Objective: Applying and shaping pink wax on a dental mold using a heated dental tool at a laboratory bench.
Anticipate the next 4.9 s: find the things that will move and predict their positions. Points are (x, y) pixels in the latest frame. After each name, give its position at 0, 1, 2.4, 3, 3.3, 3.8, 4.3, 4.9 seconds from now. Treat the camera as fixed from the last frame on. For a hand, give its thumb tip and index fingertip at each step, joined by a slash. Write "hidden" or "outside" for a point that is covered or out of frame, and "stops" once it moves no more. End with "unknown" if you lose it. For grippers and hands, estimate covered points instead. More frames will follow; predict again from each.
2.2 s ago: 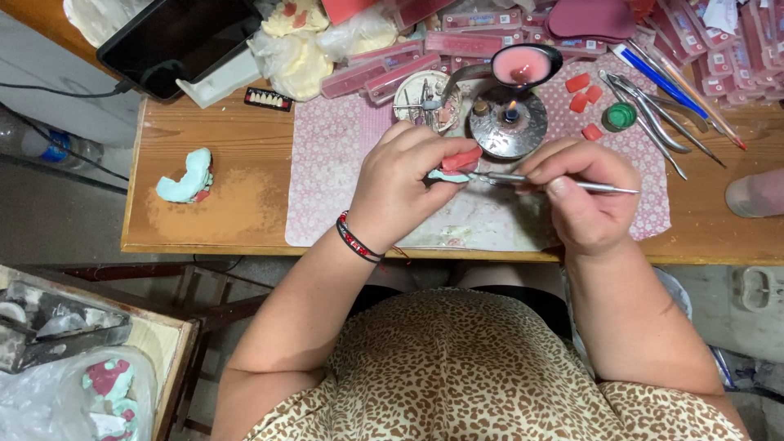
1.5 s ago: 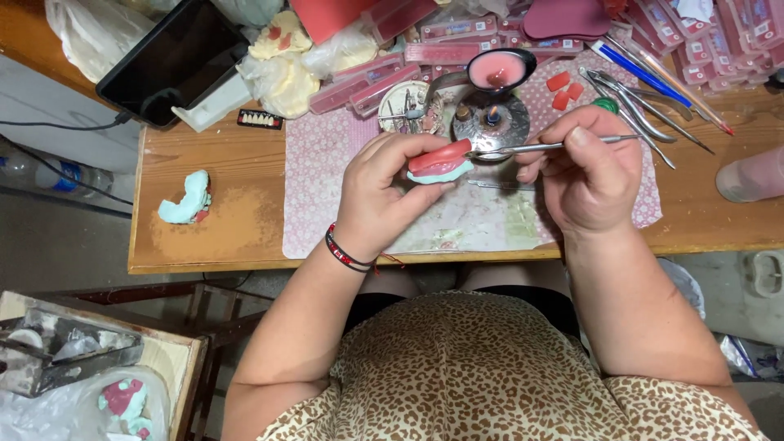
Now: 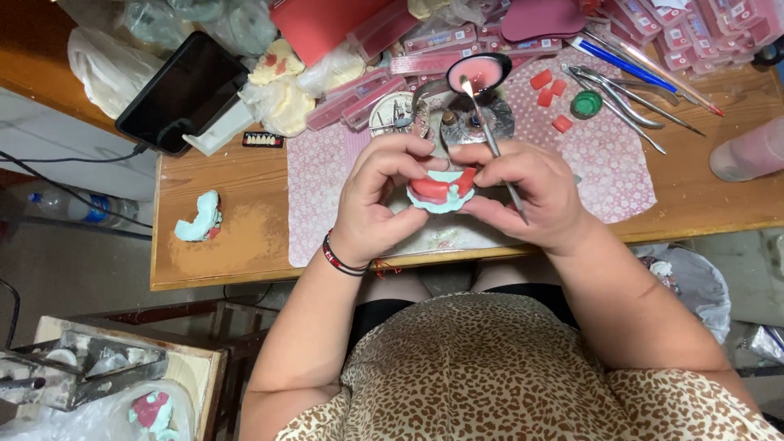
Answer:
mint dental mold with pink wax base: (441, 191) (412, 164) (386, 177) (366, 198) (367, 203) (378, 193) stops
metal wax spatula: (494, 147) (566, 126) (538, 142) stops
flat steel scalpel: (499, 184) (499, 184) (499, 184) (505, 200) (472, 199) (420, 199) (411, 193) (408, 191)
curved red wax strip: (430, 187) (395, 185) (373, 196) (369, 220) (382, 222) (392, 198) stops
left hand: (431, 199)/(423, 175) (433, 195)/(404, 122) (415, 210)/(373, 148) (395, 226)/(355, 150) (395, 228)/(362, 177) (392, 207)/(369, 161) (386, 209)/(374, 163) (385, 205)/(373, 164)
right hand: (455, 202)/(479, 182) (584, 120)/(580, 123) (535, 188)/(512, 167) (541, 207)/(527, 195) (495, 199)/(489, 190) (435, 199)/(428, 195) (431, 193)/(421, 193) (427, 193)/(419, 195)

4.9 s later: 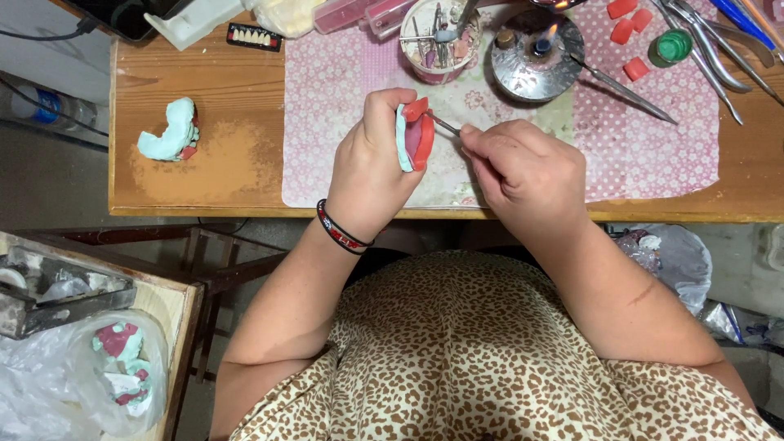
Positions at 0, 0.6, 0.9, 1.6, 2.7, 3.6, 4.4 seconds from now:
mint dental mold with pink wax base: (413, 135) (411, 136) (414, 139) (403, 129) (392, 121) (399, 134) (385, 138)
flat steel scalpel: (466, 136) (463, 137) (460, 147) (483, 130) (566, 187) stops
curved red wax strip: (425, 143) (423, 143) (427, 150) (438, 137) (448, 107) (424, 138) (414, 145)
left hand: (411, 148)/(408, 94) (411, 146)/(405, 96) (415, 152)/(411, 101) (419, 148)/(401, 87) (417, 158)/(390, 84) (418, 166)/(398, 95) (419, 186)/(383, 108)
right hand: (471, 141)/(461, 142) (468, 140)/(463, 148) (463, 147)/(458, 152) (476, 143)/(473, 111) (456, 132)/(451, 122) (419, 160)/(454, 101) (444, 147)/(456, 108)

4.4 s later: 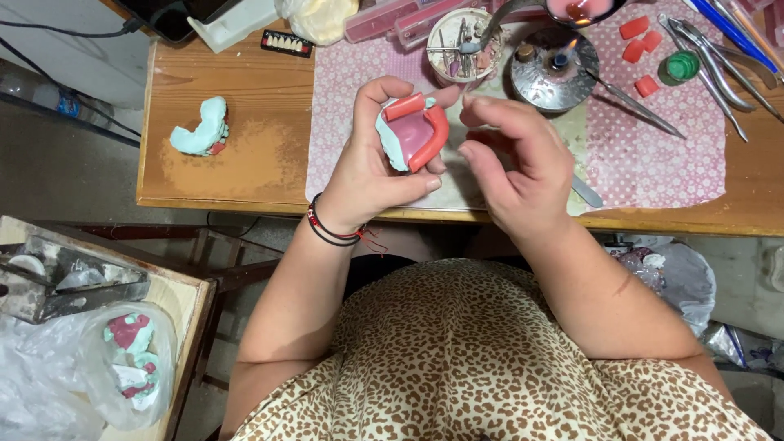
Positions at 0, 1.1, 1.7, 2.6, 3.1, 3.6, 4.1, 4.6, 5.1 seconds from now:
mint dental mold with pink wax base: (410, 132) (401, 116) (424, 134) (424, 130) (432, 131) (474, 182) (493, 184) (475, 158) (482, 119)
metal wax spatula: (635, 105) (635, 105) (635, 105) (635, 105) (635, 105) (635, 105) (635, 105) (637, 108) (658, 101)
flat steel scalpel: (578, 186) (539, 144) (525, 133) (544, 154) (554, 148) (566, 154) (578, 159) stops
curved red wax strip: (437, 140) (414, 126) (442, 149) (442, 144) (433, 134) (477, 177) (498, 175) (476, 148) (481, 107)
left hand: (439, 179)/(410, 104) (411, 151)/(393, 71) (442, 169)/(428, 97) (445, 176)/(406, 85) (438, 172)/(436, 105) (460, 209)/(492, 146) (479, 192)/(492, 152) (461, 173)/(471, 135) (488, 157)/(476, 93)
right hand: (465, 143)/(479, 106) (536, 139)/(541, 134) (473, 178)/(484, 149) (548, 150)/(560, 145) (553, 155)/(558, 150) (491, 204)/(506, 151) (500, 202)/(515, 156) (636, 127)/(661, 105) (635, 112)/(670, 78)

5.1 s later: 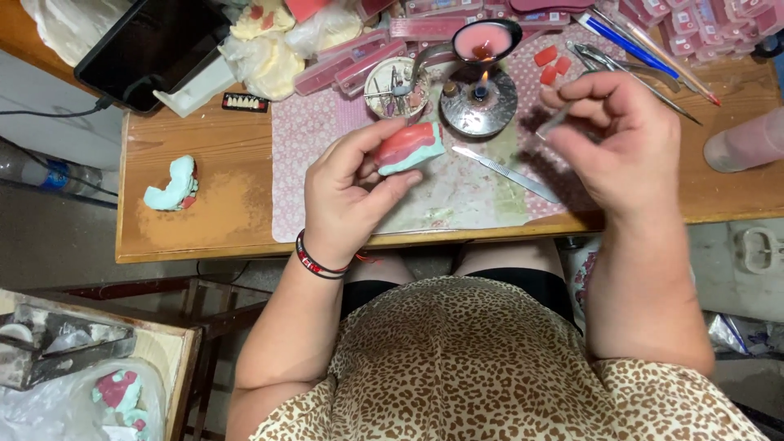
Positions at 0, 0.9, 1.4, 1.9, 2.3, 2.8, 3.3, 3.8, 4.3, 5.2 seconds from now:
mint dental mold with pink wax base: (409, 147) (432, 147) (432, 149) (433, 152) (432, 148) stops
metal wax spatula: (561, 115) (567, 55) (570, 56) (559, 58) (556, 80) (554, 85) (537, 127) (528, 122) (534, 115) (516, 134)
curved red wax strip: (405, 137) (434, 138) stops
left hand: (421, 178)/(399, 127) (427, 164)/(434, 125) (425, 166)/(433, 128) (426, 166)/(434, 129) (423, 165)/(432, 126) (425, 165)/(431, 126) (425, 166)/(434, 124) (425, 165)/(429, 126) (429, 169)/(426, 130) (423, 164)/(431, 124)
right hand: (545, 126)/(563, 95) (580, 33)/(560, 44) (589, 36)/(567, 44) (582, 40)/(552, 50) (581, 58)/(550, 72) (580, 63)/(550, 74) (546, 112)/(529, 121) (544, 105)/(524, 113) (553, 94)/(532, 106) (529, 120)/(511, 126)

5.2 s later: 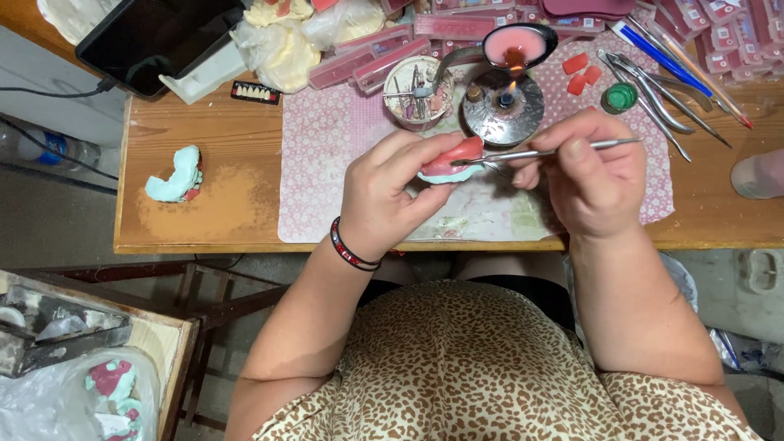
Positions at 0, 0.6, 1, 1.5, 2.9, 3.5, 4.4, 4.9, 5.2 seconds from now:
mint dental mold with pink wax base: (451, 159) (447, 157) (443, 159) (458, 176) (428, 153) (411, 150) stops
metal wax spatula: (546, 152) (630, 80) (629, 89) (581, 134) (587, 142) stops
flat steel scalpel: (532, 186) (532, 186) (532, 186) (532, 186) (521, 181) (533, 180) (480, 179) stops
curved red wax strip: (456, 151) (445, 150) (441, 151) (450, 193) (405, 160) (390, 160) (395, 166) stops
left hand: (444, 176)/(458, 136) (444, 176)/(445, 137) (439, 179)/(439, 136) (454, 181)/(451, 180) (438, 176)/(436, 118) (438, 173)/(421, 123) (441, 178)/(426, 133) (439, 181)/(424, 137) (439, 179)/(425, 131)
right hand: (563, 140)/(542, 143) (653, 71)/(631, 69) (644, 82)/(620, 74) (596, 146)/(587, 131) (531, 192)/(538, 179) (546, 197)/(535, 179) (481, 186)/(482, 172) (477, 183)/(483, 177) (475, 176)/(478, 176)

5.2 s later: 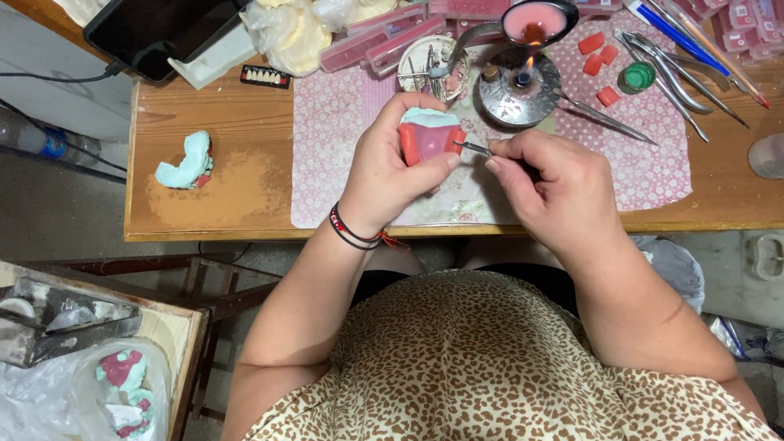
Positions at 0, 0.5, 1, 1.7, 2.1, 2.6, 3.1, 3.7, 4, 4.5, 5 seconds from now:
mint dental mold with pink wax base: (430, 136) (431, 136) (435, 138) (433, 134) (429, 127) (442, 128) (435, 126) (442, 132) (460, 141) (439, 139) (451, 134)
flat steel scalpel: (495, 154) (496, 153) (497, 150) (617, 37) (569, 93) (515, 157) (492, 147) (500, 140) (531, 144) (532, 145) (526, 154)
curved red wax strip: (409, 148) (410, 147) (412, 148) (409, 142) (406, 137) (444, 157) (439, 147) (452, 157) (474, 164) (463, 149) (478, 128)
small red wax offcut: hidden (460, 136) (467, 130) (613, 7) (555, 15) stops
left hand: (455, 160)/(442, 110) (455, 162)/(444, 113) (457, 165)/(448, 117) (458, 160)/(446, 113) (453, 152)/(434, 94) (455, 162)/(429, 94) (464, 158)/(436, 82) (442, 177)/(445, 77) (446, 182)/(456, 84) (460, 178)/(439, 101) (462, 181)/(448, 82)
right hand: (492, 156)/(495, 156) (493, 157)/(498, 155) (494, 152)/(498, 153) (613, 54)/(616, 22) (626, 44)/outside (467, 181)/(472, 158) (443, 164)/(477, 95) (436, 179)/(463, 100) (465, 187)/(481, 105) (477, 162)/(497, 111) (488, 147)/(489, 102)

